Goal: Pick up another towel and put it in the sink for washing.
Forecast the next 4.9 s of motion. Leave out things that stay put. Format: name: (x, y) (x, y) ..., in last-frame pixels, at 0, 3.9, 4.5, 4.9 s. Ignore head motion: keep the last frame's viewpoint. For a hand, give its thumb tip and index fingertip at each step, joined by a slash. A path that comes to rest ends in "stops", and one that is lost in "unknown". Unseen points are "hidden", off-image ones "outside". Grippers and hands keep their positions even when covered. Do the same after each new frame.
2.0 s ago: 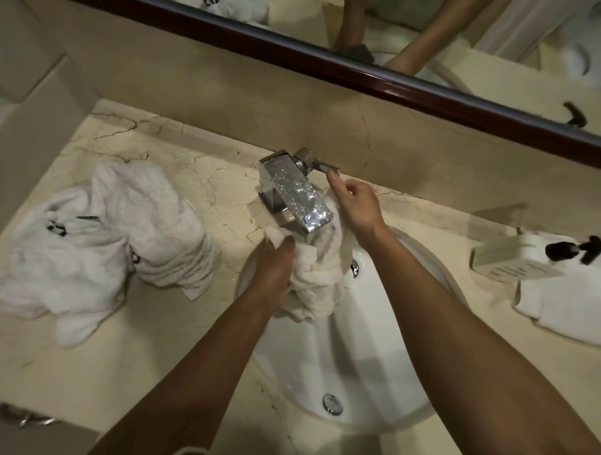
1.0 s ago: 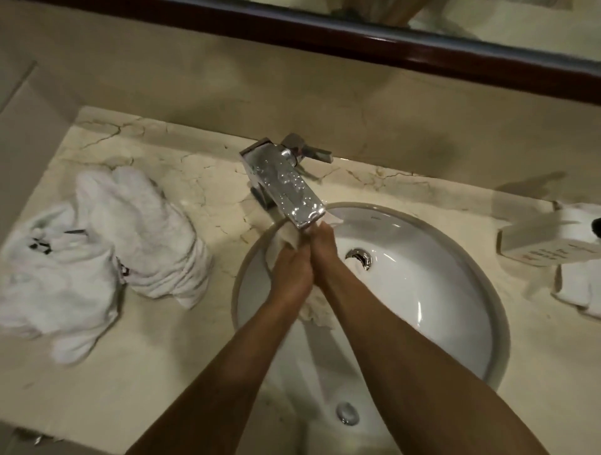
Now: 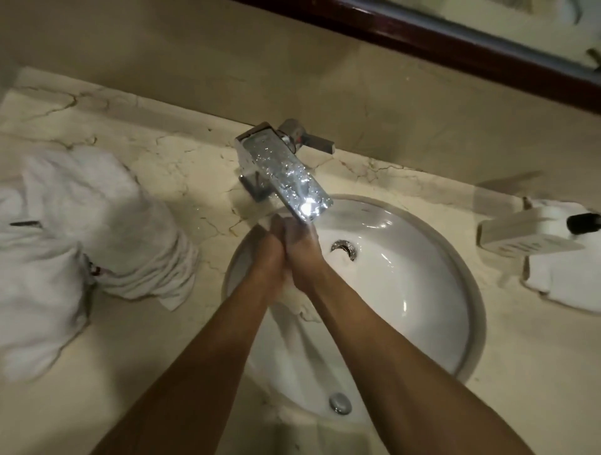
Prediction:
wet white towel: (292, 298) (293, 275) (308, 307) (311, 303)
left hand: (280, 225)/(286, 228) (272, 238)/(277, 240) (276, 292)/(287, 287) (294, 293)/(297, 290)
right hand: (282, 224)/(272, 231) (307, 224)/(292, 232) (335, 297)/(337, 302) (336, 308)/(330, 304)

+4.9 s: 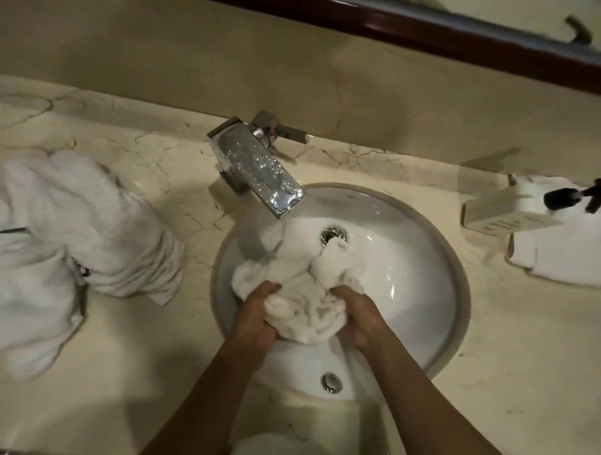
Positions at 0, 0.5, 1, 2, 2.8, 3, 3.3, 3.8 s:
wet white towel: (300, 291) (294, 277) (281, 268) (287, 263) (293, 288) (297, 282) (299, 284) (282, 250)
left hand: (282, 282)/(286, 279) (265, 248)/(281, 247) (276, 223)/(290, 241) (300, 248)/(297, 262) (257, 266)/(294, 266) (269, 238)/(290, 243) (258, 250)/(277, 253) (292, 270)/(295, 249)
right hand: (325, 294)/(319, 291) (323, 265)/(311, 256) (281, 229)/(275, 242) (291, 228)/(276, 240) (291, 284)/(286, 270) (300, 285)/(299, 265) (339, 262)/(336, 289) (287, 243)/(272, 240)

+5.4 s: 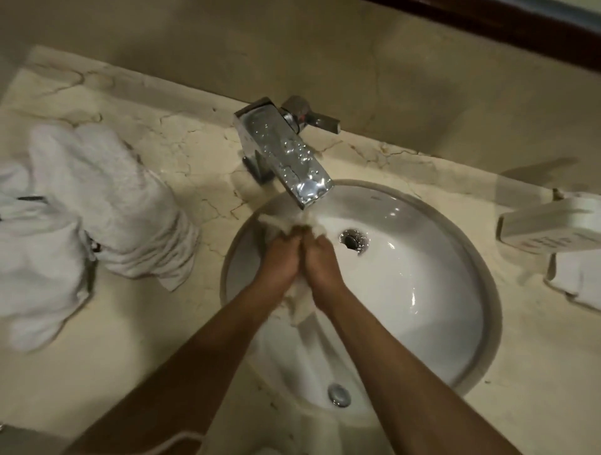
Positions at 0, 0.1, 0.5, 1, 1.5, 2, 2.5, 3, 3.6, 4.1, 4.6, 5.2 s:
wet white towel: (299, 286) (306, 281) (298, 292) (323, 323) (314, 296) (327, 309) (329, 311) (368, 256) (336, 254) (311, 253) (335, 284) (331, 299)
right hand: (303, 221)/(287, 240) (310, 211)/(290, 226) (304, 226)/(285, 233) (385, 308)/(384, 311) (304, 341)/(326, 278) (317, 334)/(333, 275) (324, 344)/(330, 323) (372, 267)/(373, 224) (335, 275)/(344, 218) (294, 295)/(310, 243) (332, 289)/(317, 266) (340, 277)/(324, 268)

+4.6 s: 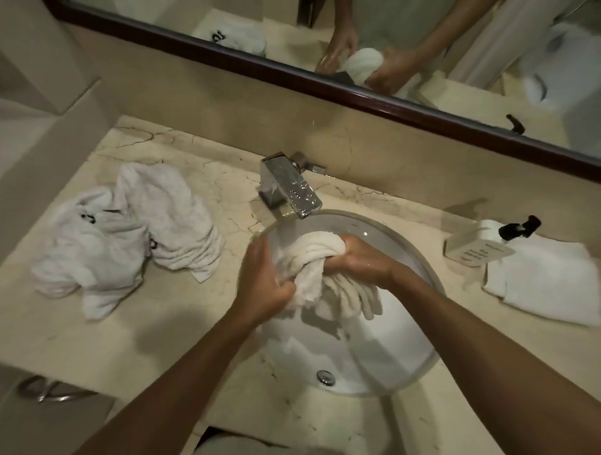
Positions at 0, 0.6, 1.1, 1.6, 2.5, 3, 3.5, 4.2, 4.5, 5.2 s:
wet white towel: (321, 272) (319, 284) (314, 299) (321, 278) (316, 287) (315, 286) (322, 283) (315, 276) (313, 276) (327, 312)
left hand: (294, 280)/(276, 238) (315, 255)/(320, 252) (315, 252)/(317, 266) (302, 241)/(328, 255) (317, 241)/(321, 249) (325, 253)/(318, 252) (308, 270)/(305, 243) (306, 265)/(324, 268) (324, 262)/(326, 274) (303, 284)/(315, 268)
right hand: (319, 270)/(309, 256) (324, 263)/(314, 264) (317, 276)/(308, 288) (297, 278)/(296, 276) unknown

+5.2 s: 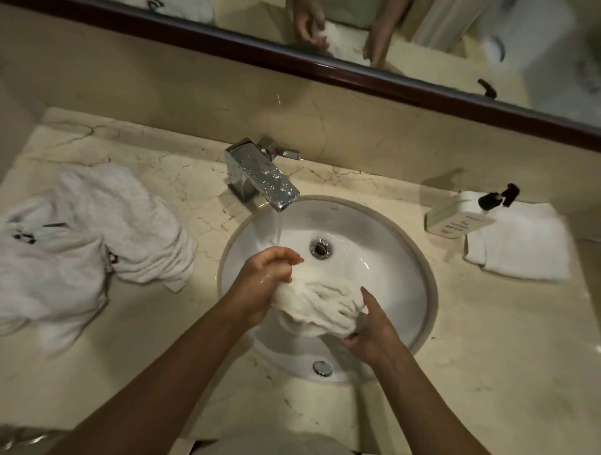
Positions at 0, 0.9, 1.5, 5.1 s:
wet white towel: (317, 305) (310, 298) (348, 273) (303, 251)
left hand: (290, 281)/(300, 263) (311, 261)/(310, 233) (318, 295)/(317, 314) unknown
right hand: (352, 288)/(329, 296) (320, 296)/(329, 299) (396, 238)/(360, 241) (272, 224)/(261, 223)

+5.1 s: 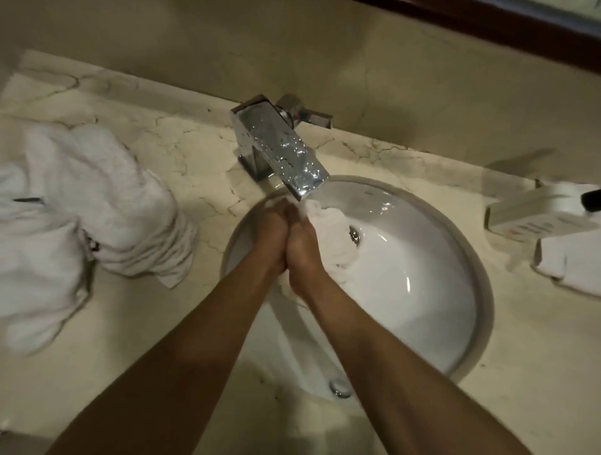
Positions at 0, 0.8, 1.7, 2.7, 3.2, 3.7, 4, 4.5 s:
wet white towel: (327, 246) (346, 293) (334, 267) (321, 272) (294, 273) (304, 278) (299, 269) (313, 278)
right hand: (290, 211)/(276, 208) (447, 212)/(404, 229) (387, 248)/(370, 237) (302, 203)/(296, 214) (292, 208)/(281, 225) (292, 213)/(282, 220) (289, 208)/(282, 220) (305, 205)/(295, 217)

